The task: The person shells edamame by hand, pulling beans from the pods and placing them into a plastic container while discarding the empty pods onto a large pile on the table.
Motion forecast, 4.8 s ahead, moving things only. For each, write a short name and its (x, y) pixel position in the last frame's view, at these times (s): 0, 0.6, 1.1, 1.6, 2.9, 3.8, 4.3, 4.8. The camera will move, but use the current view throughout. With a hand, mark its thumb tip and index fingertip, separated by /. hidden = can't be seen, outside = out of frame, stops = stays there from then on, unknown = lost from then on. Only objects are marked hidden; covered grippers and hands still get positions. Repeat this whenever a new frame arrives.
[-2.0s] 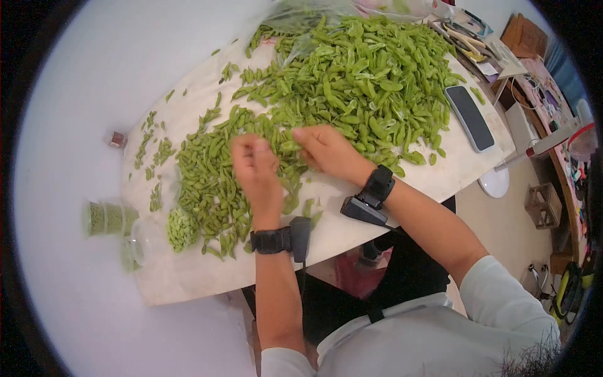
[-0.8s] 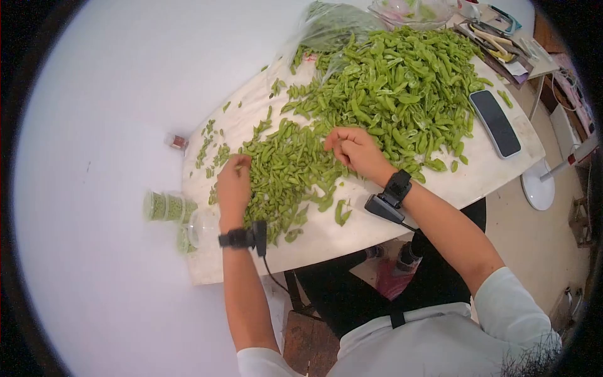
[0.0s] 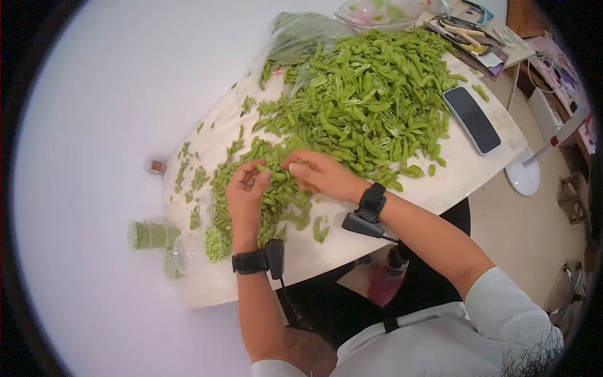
green edamame pod: (263, 169) (292, 164) (287, 167) (289, 166) (288, 161) (291, 161) (295, 162) (295, 166)
left hand: (266, 171)/(263, 163) (288, 162)/(294, 158) (283, 165)/(282, 171) (287, 164)/(283, 172) (288, 162)/(293, 163) (288, 163)/(293, 166) (291, 164)/(297, 166) (289, 167)/(286, 156)
right hand: (292, 164)/(292, 174) (293, 164)/(305, 190) (290, 168)/(304, 188) (293, 166)/(303, 186) (292, 161)/(305, 182) (296, 161)/(311, 185) (297, 162)/(308, 186) (298, 161)/(316, 182)

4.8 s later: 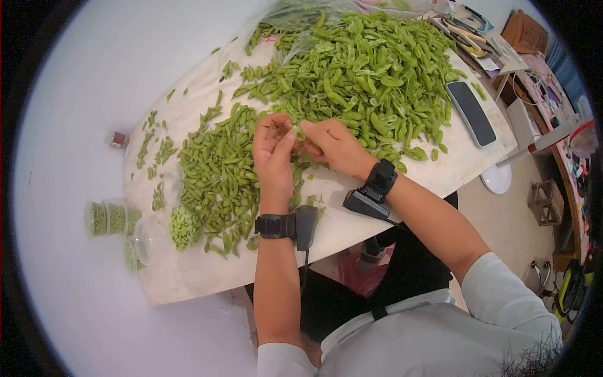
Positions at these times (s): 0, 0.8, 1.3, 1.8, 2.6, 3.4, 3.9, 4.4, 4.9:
green edamame pod: (298, 131) (312, 140) (306, 134) (302, 124) (289, 128) (285, 124) (288, 124) stops
left hand: (290, 132)/(286, 119) (229, 143)/(238, 146) (180, 229)/(175, 221) (317, 130)/(314, 118) (297, 128)/(297, 123) (287, 128)/(290, 132) (288, 129)/(289, 129) (290, 129)/(291, 127) (286, 129)/(285, 124)
right hand: (304, 125)/(321, 153) (305, 123)/(320, 151) (302, 123)/(317, 153) (316, 106)/(324, 145) (305, 117)/(305, 147) (298, 132)/(289, 123) (297, 131)/(295, 116) (301, 132)/(295, 117) (300, 130)/(300, 124)

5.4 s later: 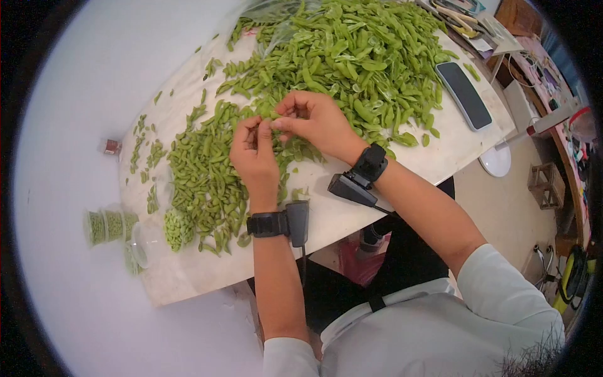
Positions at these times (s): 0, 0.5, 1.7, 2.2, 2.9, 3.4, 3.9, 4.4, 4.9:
green edamame pod: (271, 121) (282, 109) hidden hidden hidden hidden hidden hidden hidden
green edamame pod: hidden hidden hidden hidden hidden hidden (231, 216) (224, 200) (250, 201)
left hand: (265, 123)/(264, 120) (241, 124)/(239, 124) (260, 119)/(261, 121) (240, 179)/(248, 179) (156, 214)/(154, 207) (192, 185)/(193, 178) (241, 212)/(235, 207) (226, 201)/(224, 191) (249, 202)/(250, 195)
right hand: (278, 124)/(280, 118) (290, 98)/(282, 113) (300, 99)/(300, 117) (235, 185)/(233, 192) (333, 157)/(324, 159) (338, 155)/(333, 158) (340, 163)/(335, 168) (275, 177)/(275, 187) (247, 202)/(261, 219)

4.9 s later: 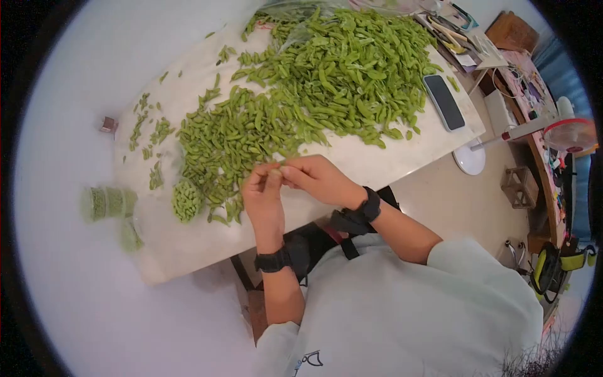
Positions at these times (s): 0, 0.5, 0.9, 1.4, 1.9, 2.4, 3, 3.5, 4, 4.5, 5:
green edamame pod: (281, 170) (295, 169) (303, 166) (301, 169) (309, 167) (294, 161) (292, 172) (302, 169) (300, 168) (306, 171) hidden
left hand: (278, 171)/(278, 166) (300, 174)/(293, 174) (307, 177)/(297, 170) (305, 180)/(297, 175) (309, 179)/(305, 175) (297, 167)/(290, 154) (295, 176)/(287, 179) (299, 171)/(297, 175) (301, 172)/(295, 167) (302, 175)/(299, 166) (196, 196)/(193, 194)
right hand: (284, 168)/(289, 184) (300, 163)/(309, 184) (305, 159)/(315, 180) (305, 167)/(310, 183) (312, 173)/(331, 179) (318, 128)/(321, 134) (297, 167)/(309, 187) (304, 173)/(308, 180) (305, 158)/(315, 184) (307, 163)/(318, 181) (343, 98)/(331, 104)

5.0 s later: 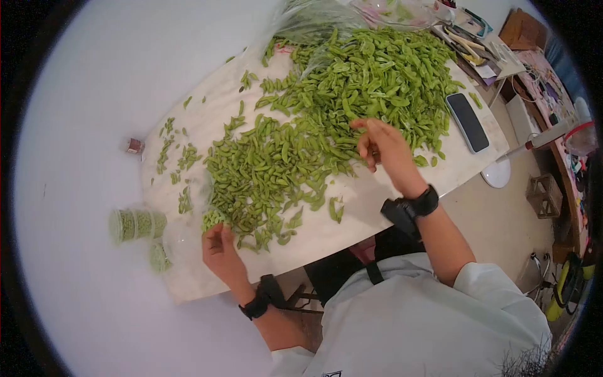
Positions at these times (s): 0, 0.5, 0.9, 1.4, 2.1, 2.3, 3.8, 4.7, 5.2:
green edamame pod: hidden hidden (266, 154) (312, 183) (321, 202) (325, 210) (310, 207) (317, 210) (316, 210)
left hand: (225, 228)/(222, 226) (249, 194)/(244, 186) (267, 157)/(260, 153) (309, 189)/(302, 180) (325, 213)/(317, 206) (328, 222)/(323, 214) (302, 207)/(308, 207) (312, 216)/(312, 212) (310, 217)/(310, 211)
right hand: (367, 133)/(356, 139) (352, 165)/(344, 164) (343, 162)/(340, 168) (327, 181)/(327, 184) (326, 202)/(336, 206) (329, 214)/(341, 219) (319, 219)/(327, 208) (326, 223)/(329, 210) (327, 221)/(333, 212)

